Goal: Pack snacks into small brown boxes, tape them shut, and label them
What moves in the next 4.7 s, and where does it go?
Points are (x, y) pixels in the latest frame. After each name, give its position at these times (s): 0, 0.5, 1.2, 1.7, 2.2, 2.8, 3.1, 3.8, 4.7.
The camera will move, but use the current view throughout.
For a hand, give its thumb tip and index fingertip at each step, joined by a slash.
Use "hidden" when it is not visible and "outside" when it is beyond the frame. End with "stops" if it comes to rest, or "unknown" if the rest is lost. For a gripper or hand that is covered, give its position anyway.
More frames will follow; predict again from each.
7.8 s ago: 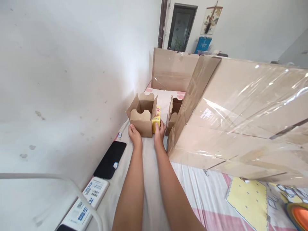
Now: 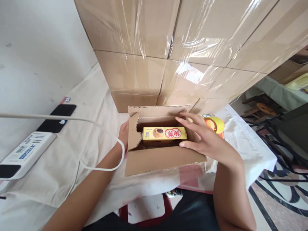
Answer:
small brown cardboard box: (164, 144) (161, 147) (160, 134) (161, 133) (161, 133) (161, 133) (161, 133) (158, 131) (150, 122)
orange and blue tape dispenser: (214, 125) (214, 125) (214, 125) (214, 125) (214, 125) (214, 125) (214, 125) (210, 132) (191, 144)
left hand: (133, 118)/(136, 127) (127, 157)/(133, 141) (131, 143)/(130, 128) (130, 142)/(140, 139) (128, 141)/(140, 133) (131, 138)/(141, 133) (129, 142)/(139, 132) (139, 143)/(135, 125) (162, 169)/(165, 166)
right hand: (181, 142)/(175, 120) (214, 129)/(201, 122) (189, 134)/(187, 118) (192, 133)/(191, 112) (195, 132)/(188, 112) (192, 130)/(177, 123) (201, 134)/(191, 117) (205, 130)/(202, 126) (193, 134)/(184, 137)

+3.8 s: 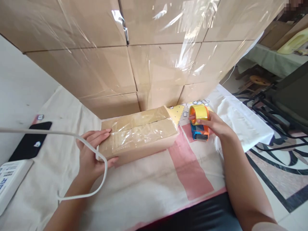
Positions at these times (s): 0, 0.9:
small brown cardboard box: (138, 135) (126, 127)
orange and blue tape dispenser: (199, 121) (177, 144)
left hand: (120, 152)/(109, 134) (153, 173)/(155, 170)
right hand: (194, 120)/(192, 115) (177, 129)/(171, 133)

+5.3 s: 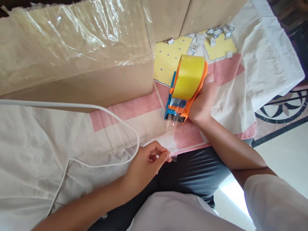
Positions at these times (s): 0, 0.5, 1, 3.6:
orange and blue tape dispenser: (186, 88) (185, 89) (184, 90) (194, 144)
strip of clear tape: (172, 140) (178, 147) (173, 141) hidden
left hand: (169, 151)/(165, 158) (171, 158)/(165, 165) (168, 148)/(165, 153) (159, 156)/(168, 157)

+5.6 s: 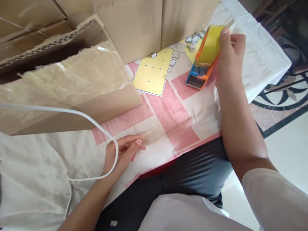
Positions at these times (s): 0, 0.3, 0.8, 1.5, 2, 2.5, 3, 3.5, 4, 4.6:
small brown cardboard box: (67, 83) (67, 83) (67, 83) (70, 92) (56, 96) (52, 95) (50, 92) (50, 93) (49, 94) (47, 96)
orange and blue tape dispenser: (206, 56) (237, 44) stops
strip of clear tape: (153, 133) (145, 130) hidden (84, 70) hidden hidden hidden hidden hidden hidden
left hand: (140, 138)/(143, 137) (138, 139)/(141, 136) (105, 141)/(99, 124) (76, 110)/(3, 52) (79, 111)/(86, 81) (82, 114)/(104, 95) (83, 113)/(102, 94) (83, 112)/(101, 92) (90, 111)/(101, 92) (93, 107)/(99, 87)
right hand: (212, 22)/(197, 55) (161, 106)/(164, 97) unknown

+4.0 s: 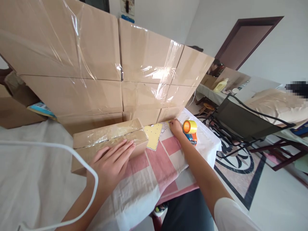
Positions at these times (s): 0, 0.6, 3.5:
small label sticker: hidden (175, 122) (145, 141)
left hand: (126, 155)/(136, 146) (124, 153)/(137, 143) (113, 162)/(115, 158)
right hand: (171, 123)/(169, 124) (175, 123)/(173, 120) (144, 139)/(145, 137)

